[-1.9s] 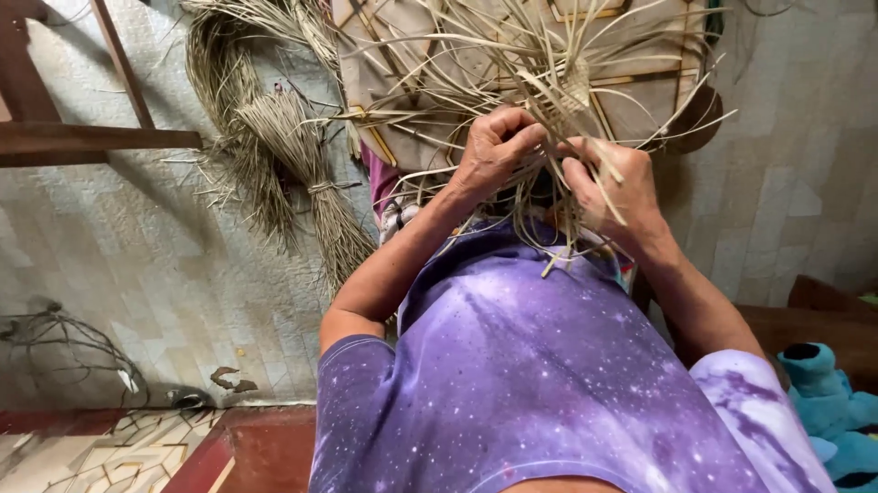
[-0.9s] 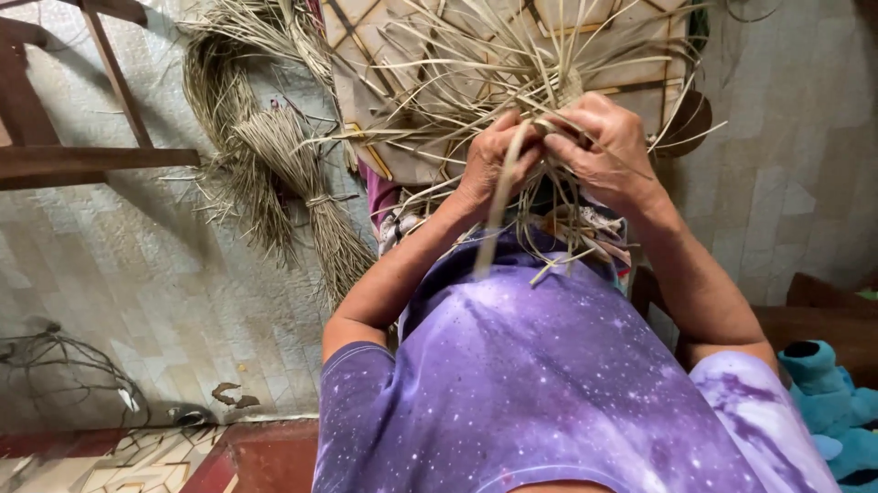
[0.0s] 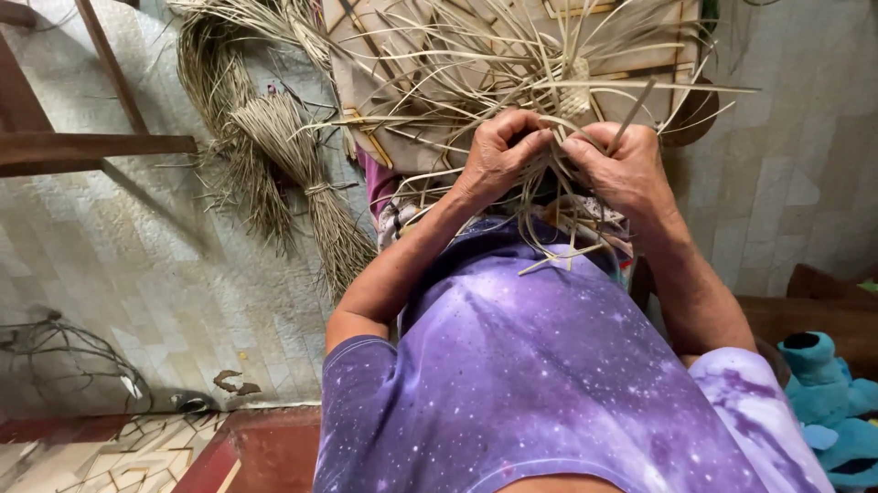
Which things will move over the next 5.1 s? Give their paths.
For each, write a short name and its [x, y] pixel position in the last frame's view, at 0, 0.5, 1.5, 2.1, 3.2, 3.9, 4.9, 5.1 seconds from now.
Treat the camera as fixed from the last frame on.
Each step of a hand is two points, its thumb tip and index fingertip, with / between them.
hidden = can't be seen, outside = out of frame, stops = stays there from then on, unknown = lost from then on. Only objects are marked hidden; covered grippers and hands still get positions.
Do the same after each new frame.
left hand: [551, 134]/[551, 131] [552, 129]/[553, 128] [548, 125]/[553, 123] [555, 128]/[549, 134] [549, 134]/[539, 135] [547, 125]/[548, 126] [550, 105]/[549, 111] [546, 113]/[535, 124]
right hand: [566, 144]/[568, 150] [566, 150]/[564, 146] [545, 136]/[555, 131] [556, 155]/[561, 153] [573, 135]/[545, 126] [546, 124]/[556, 116] [810, 63]/[663, 116] [569, 131]/[570, 163]

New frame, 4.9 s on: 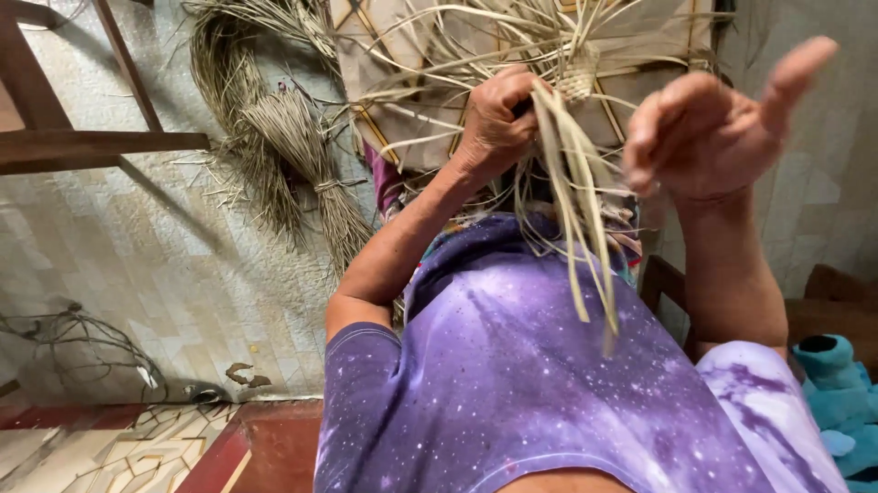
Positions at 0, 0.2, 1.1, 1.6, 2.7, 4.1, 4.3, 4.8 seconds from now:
partly woven straw piece with loose strands: [565, 77] [567, 87] [551, 74] [558, 78] [553, 14] [537, 52] [555, 35] [546, 50]
left hand: [555, 98]/[555, 103] [551, 106]/[541, 117] [507, 117]/[489, 122] [519, 109]/[510, 95] outside outside outside [481, 83]/[476, 61]
right hand: [823, 51]/[665, 108] [575, 124]/[576, 156] [514, 127]/[569, 107] [547, 147]/[571, 136] [544, 125]/[613, 18] [542, 113]/[534, 91] [495, 142]/[552, 107] [537, 123]/[554, 128]

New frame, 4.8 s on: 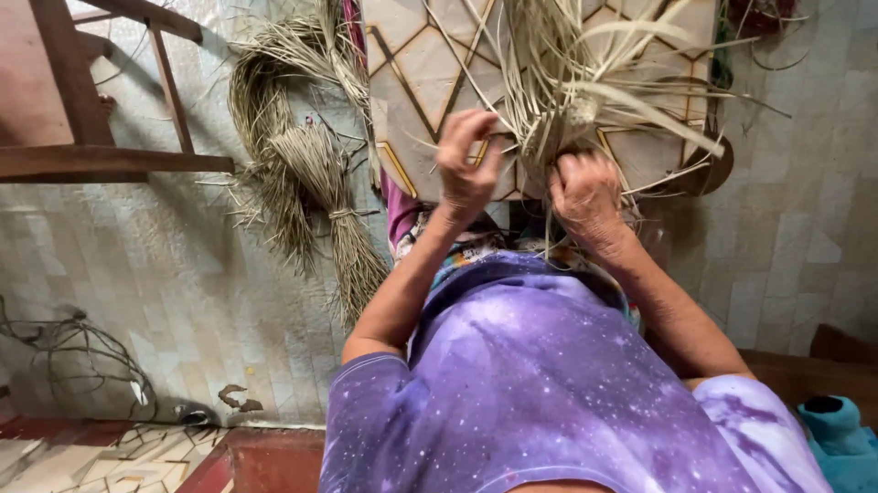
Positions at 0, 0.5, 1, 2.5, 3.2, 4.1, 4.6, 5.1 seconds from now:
partly woven straw piece with loose strands: [560, 110] [570, 116] [551, 118] [547, 122] [555, 129] [558, 142] [564, 145] [565, 148]
left hand: [502, 134]/[498, 115] [562, 139]/[551, 128] [552, 154]/[539, 148] [545, 153]/[545, 147] [553, 145]/[548, 151] [573, 232]/[569, 232] [539, 167]/[533, 167] [539, 183]/[539, 188]
right hand: [548, 172]/[565, 178] [558, 173]/[556, 160] [552, 181]/[555, 173] [551, 144]/[540, 140] [556, 156]/[560, 154] [561, 161]/[572, 158] [566, 171]/[581, 160] [566, 175]/[576, 166]

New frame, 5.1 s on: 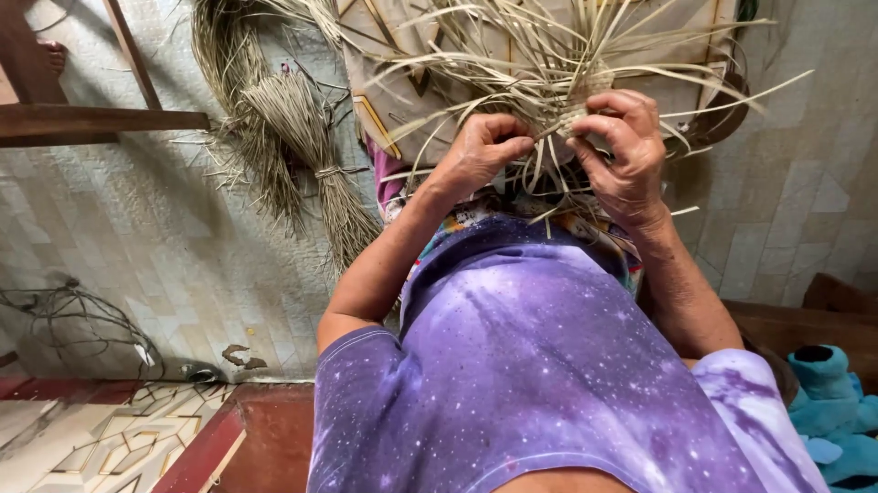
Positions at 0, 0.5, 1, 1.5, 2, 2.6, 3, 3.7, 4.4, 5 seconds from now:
partly woven straw piece with loose strands: [565, 101] [575, 95] [580, 91] [591, 105] [597, 111] [596, 108] [592, 100] [589, 91] [591, 99] [598, 109]
left hand: [535, 143]/[535, 148] [555, 143]/[559, 139] [557, 141]/[570, 131] [567, 137]/[567, 136] [574, 145]/[578, 143] [575, 143]/[579, 139] [573, 143]/[572, 143] [567, 137]/[578, 130] [564, 127]/[571, 122] [585, 143]/[582, 140]
right hand: [566, 134]/[578, 124] [552, 138]/[556, 126] [565, 161]/[567, 158] [561, 208]/[567, 223] [582, 176]/[584, 175] [580, 180]/[577, 176] [591, 141]/[561, 120] [573, 120]/[567, 111] [570, 159]/[562, 155] [591, 168]/[593, 164]

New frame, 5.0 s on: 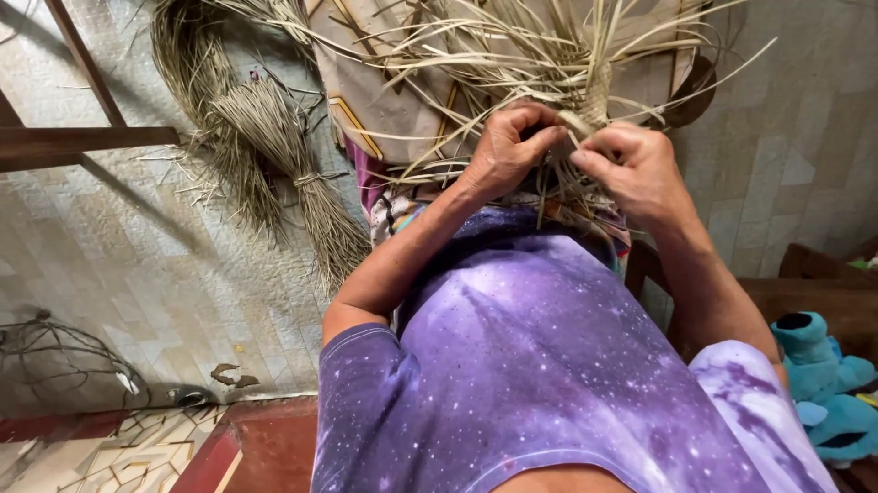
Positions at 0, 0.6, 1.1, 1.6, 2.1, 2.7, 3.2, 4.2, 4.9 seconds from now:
partly woven straw piece with loose strands: [576, 96] [574, 92] [572, 90] [580, 93] [580, 89] [575, 90] [567, 79] [562, 59] [547, 71]
left hand: [566, 130]/[563, 128] [570, 130]/[559, 133] [558, 122]/[567, 118] [568, 130]/[563, 133] [568, 131]/[558, 134] [562, 127]/[553, 125] [556, 120]/[561, 114] [536, 98]/[546, 78] [498, 21]/[503, 32]
right hand: [573, 155]/[576, 151] [588, 109]/[580, 85] [571, 129]/[577, 137] [604, 134]/[610, 141] [592, 128]/[570, 108] [586, 117]/[581, 80] [571, 109]/[566, 109] [717, 227]/[637, 170] [531, 135]/[545, 165]

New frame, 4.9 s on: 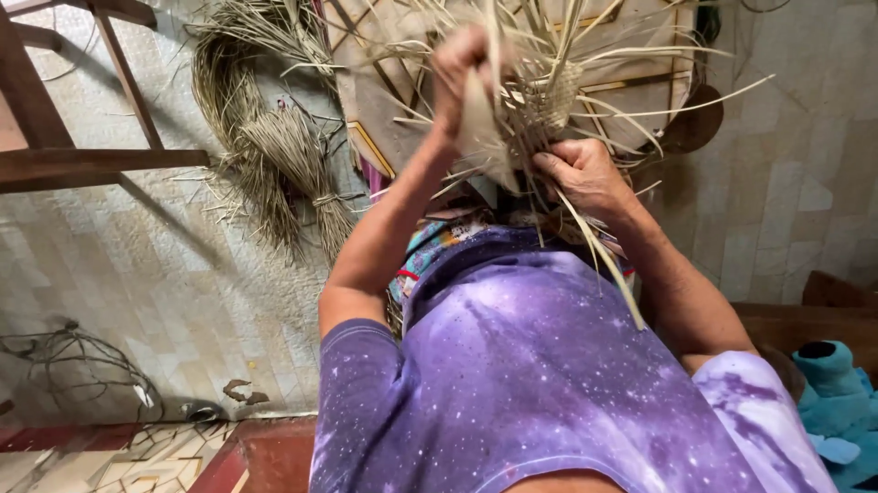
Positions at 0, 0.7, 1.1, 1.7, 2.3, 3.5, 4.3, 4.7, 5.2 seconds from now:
partly woven straw piece with loose strands: [546, 99] [542, 91] [551, 95] [546, 88] [547, 84] [561, 95] [557, 106] [555, 98] [569, 98]
left hand: [500, 54]/[505, 64] [513, 137]/[494, 115] [520, 109]/[515, 106] [547, 111]/[538, 115] [541, 120]/[529, 108] [532, 130]/[520, 119] [534, 147]/[538, 145] [538, 141]/[534, 146] [555, 137]/[556, 137]
right hand: [534, 157]/[547, 185] [533, 146]/[535, 174] [541, 150]/[539, 174] [529, 147]/[535, 168] [551, 115]/[538, 103] [569, 122]/[578, 114] [569, 131]/[578, 120] [537, 133]/[541, 119] [546, 167]/[551, 163]

